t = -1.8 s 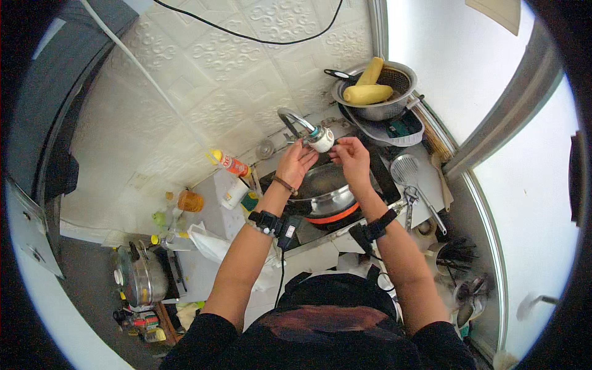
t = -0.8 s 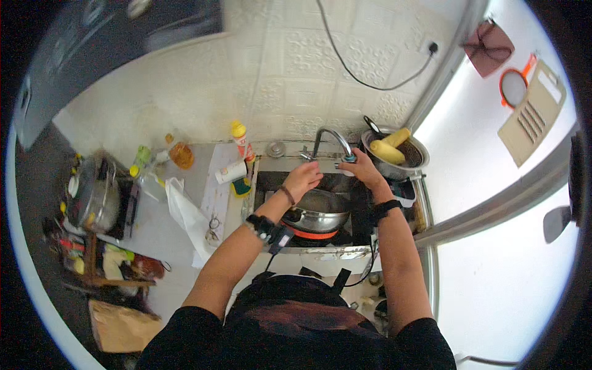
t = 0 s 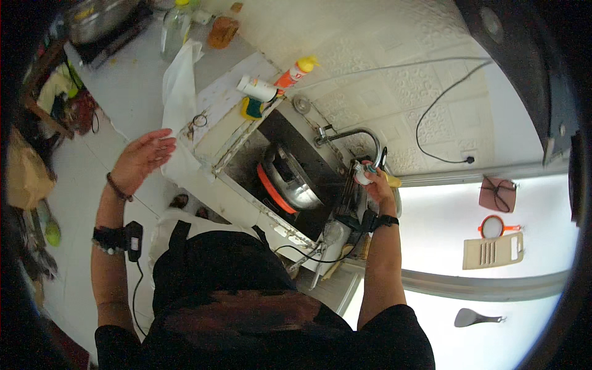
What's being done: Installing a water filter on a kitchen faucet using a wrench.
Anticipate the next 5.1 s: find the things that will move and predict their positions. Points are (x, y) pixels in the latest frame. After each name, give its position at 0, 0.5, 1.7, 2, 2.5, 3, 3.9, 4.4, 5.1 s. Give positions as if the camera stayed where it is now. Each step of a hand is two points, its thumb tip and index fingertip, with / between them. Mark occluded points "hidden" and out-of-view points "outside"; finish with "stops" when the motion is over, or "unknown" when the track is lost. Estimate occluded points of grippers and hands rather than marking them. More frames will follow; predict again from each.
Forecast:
chrome faucet spout with white filter head: (365, 172) (359, 169) (354, 166) (353, 165) (347, 147) stops
white cylindrical filter unit with black panel: (258, 89) (258, 89) (258, 89) (258, 89) (258, 89) (256, 88) (314, 148) (315, 156) (293, 129)
left hand: (157, 139)/(169, 132) (147, 139)/(158, 134) (209, 124)/(217, 122) (232, 129)/(238, 127) (230, 94)/(234, 76) (236, 93)/(250, 73) (289, 114)/(308, 145) (294, 127)/(295, 140) (263, 97)/(277, 114)
right hand: (367, 174)/(365, 165) (359, 167)/(363, 164) (362, 163)/(346, 155) (350, 161)/(345, 151) (339, 138)/(334, 137) (309, 182)/(300, 176) (312, 178)/(307, 168) (299, 169)/(311, 168) (326, 270)/(328, 271)

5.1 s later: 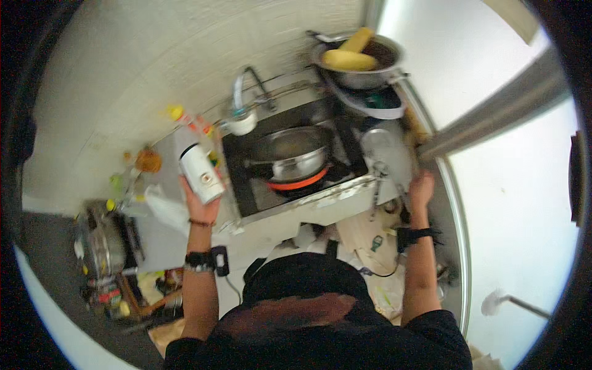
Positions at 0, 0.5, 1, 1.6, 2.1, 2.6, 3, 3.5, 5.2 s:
white cylindrical filter unit with black panel: (201, 173) (189, 182) (202, 154) (207, 142) (236, 148) (237, 150) (245, 149) (251, 148) (239, 141)
wooden dish brush with yellow bristles: (415, 150) (415, 146) (250, 171) (227, 143) (292, 71) (255, 53) (244, 65) (247, 66) (266, 147)
left hand: (179, 178)/(203, 163) (175, 181)/(196, 166) (196, 155)/(197, 146) (194, 141)/(207, 132) (226, 144)/(238, 138) (229, 146)/(240, 146) (237, 145)/(247, 151) (241, 144)/(249, 150) (216, 138)/(241, 126)
right hand: (418, 177)/(421, 174) (421, 169)/(426, 159) (270, 183)/(261, 172) (261, 171)/(250, 152) (303, 99)/(307, 107) (266, 71)/(267, 74) (256, 82)/(255, 92) (255, 87)/(257, 94) (271, 158)/(270, 152)

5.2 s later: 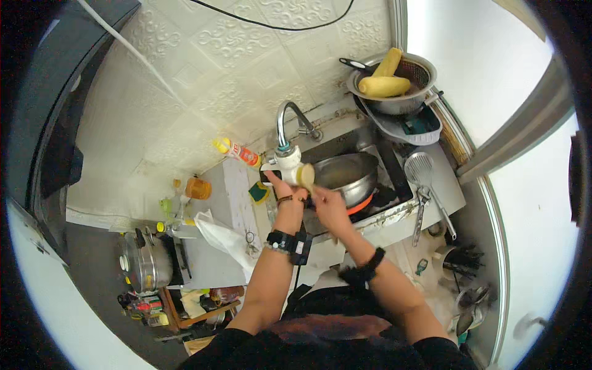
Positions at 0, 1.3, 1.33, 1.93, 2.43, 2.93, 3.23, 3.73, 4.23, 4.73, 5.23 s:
wooden dish brush with yellow bristles: (309, 182) (312, 166) (311, 168) (326, 159) (316, 173) (322, 162) (314, 158) (313, 157) (329, 138) (307, 100) (297, 105)
left hand: (264, 170)/(287, 157) (262, 167)/(286, 155) (262, 167)/(286, 155) (269, 167)/(288, 156) (266, 170)/(288, 159) (264, 174)/(283, 159) (262, 176)/(283, 159) (267, 174)/(286, 158) (265, 175)/(289, 162) (265, 177)/(290, 169) (254, 179)/(277, 172)
right hand: (316, 189)/(316, 182) (310, 180)/(312, 182) (311, 178)/(313, 180) (325, 173)/(328, 161) (319, 187)/(320, 175) (305, 177)/(310, 175) (301, 180)/(303, 177) (305, 177)/(306, 172) (321, 154)/(318, 151) (304, 111)/(302, 110) (293, 114)/(294, 120)

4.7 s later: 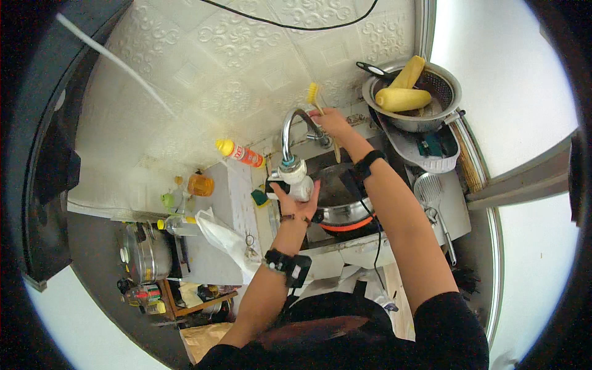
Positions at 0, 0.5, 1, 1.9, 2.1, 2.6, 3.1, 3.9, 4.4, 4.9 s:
white cylindrical filter unit with black panel: (294, 187) (282, 191) (261, 187) (246, 180) (236, 185) (251, 201) (271, 199) (287, 190) (274, 193) (260, 195)
wooden dish brush with yellow bristles: (318, 105) (305, 110) (321, 173) (274, 191) (258, 210) hidden hidden (237, 211) stops
steel wool scrubber: hidden hidden hidden hidden hidden hidden hidden (341, 185) (288, 191) (271, 196)
left hand: (270, 183)/(295, 175) (258, 186)/(281, 178) (246, 175)/(270, 172) (229, 171)/(252, 165) (218, 176)/(240, 170) (236, 193)/(259, 190) (254, 190)/(278, 189) (266, 180)/(287, 173) (259, 186)/(281, 178) (242, 193)/(264, 181)
right hand: (314, 116)/(312, 114) (302, 117)/(303, 122) (327, 190)/(319, 194) (273, 211)/(280, 200) (258, 227)/(263, 218) (379, 223)/(380, 224) (384, 205)/(388, 203) (346, 197)/(350, 180) (291, 198)/(293, 182) (277, 201)/(276, 187)

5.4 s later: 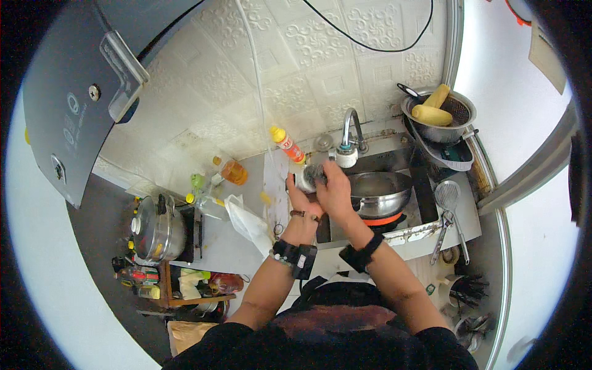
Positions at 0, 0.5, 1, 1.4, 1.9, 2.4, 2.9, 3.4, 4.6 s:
steel wool scrubber: (314, 174) (306, 174) (327, 171) (317, 190) (308, 156) (311, 167) (306, 156) (330, 152) (314, 137)
left hand: (289, 174)/(308, 168) (285, 173)/(307, 165) (278, 178)/(303, 170) (282, 172)/(301, 167) (289, 171)/(310, 164) (286, 170)/(302, 165) (286, 166)/(295, 160) (273, 163)/(300, 152) (293, 171)/(322, 168)
right hand: (318, 184)/(321, 171) (314, 181)/(314, 168) (326, 174)/(326, 160) (320, 199)/(319, 181) (308, 160)/(314, 151) (311, 177)/(312, 164) (306, 165)/(309, 156) (332, 147)/(331, 139) (315, 144)/(311, 140)

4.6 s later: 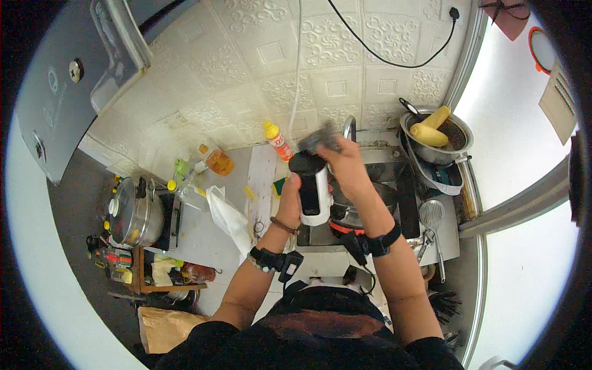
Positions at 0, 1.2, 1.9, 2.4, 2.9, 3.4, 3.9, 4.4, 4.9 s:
white cylindrical filter unit with black panel: (312, 188) (294, 185) (287, 186) (301, 186) (295, 189) (288, 179) (290, 178) (293, 180) (314, 161)
steel wool scrubber: (319, 141) (305, 136) (299, 176) (319, 142) (315, 175) (305, 194) (313, 178) (318, 188) (357, 157)
left hand: (292, 172)/(320, 172) (269, 164)/(306, 164) (278, 164)/(301, 160) (295, 172)/(301, 169) (276, 169)/(302, 165) (286, 164)/(296, 166) (290, 165)/(292, 166) (281, 165)/(296, 166) (309, 144)/(317, 141)
right hand: (319, 148)/(315, 143) (306, 145)/(311, 136) (299, 180)/(305, 171) (318, 157)/(323, 152) (316, 181)/(320, 170) (306, 201)/(305, 187) (316, 186)/(319, 175) (318, 193)/(325, 185) (354, 161)/(349, 158)

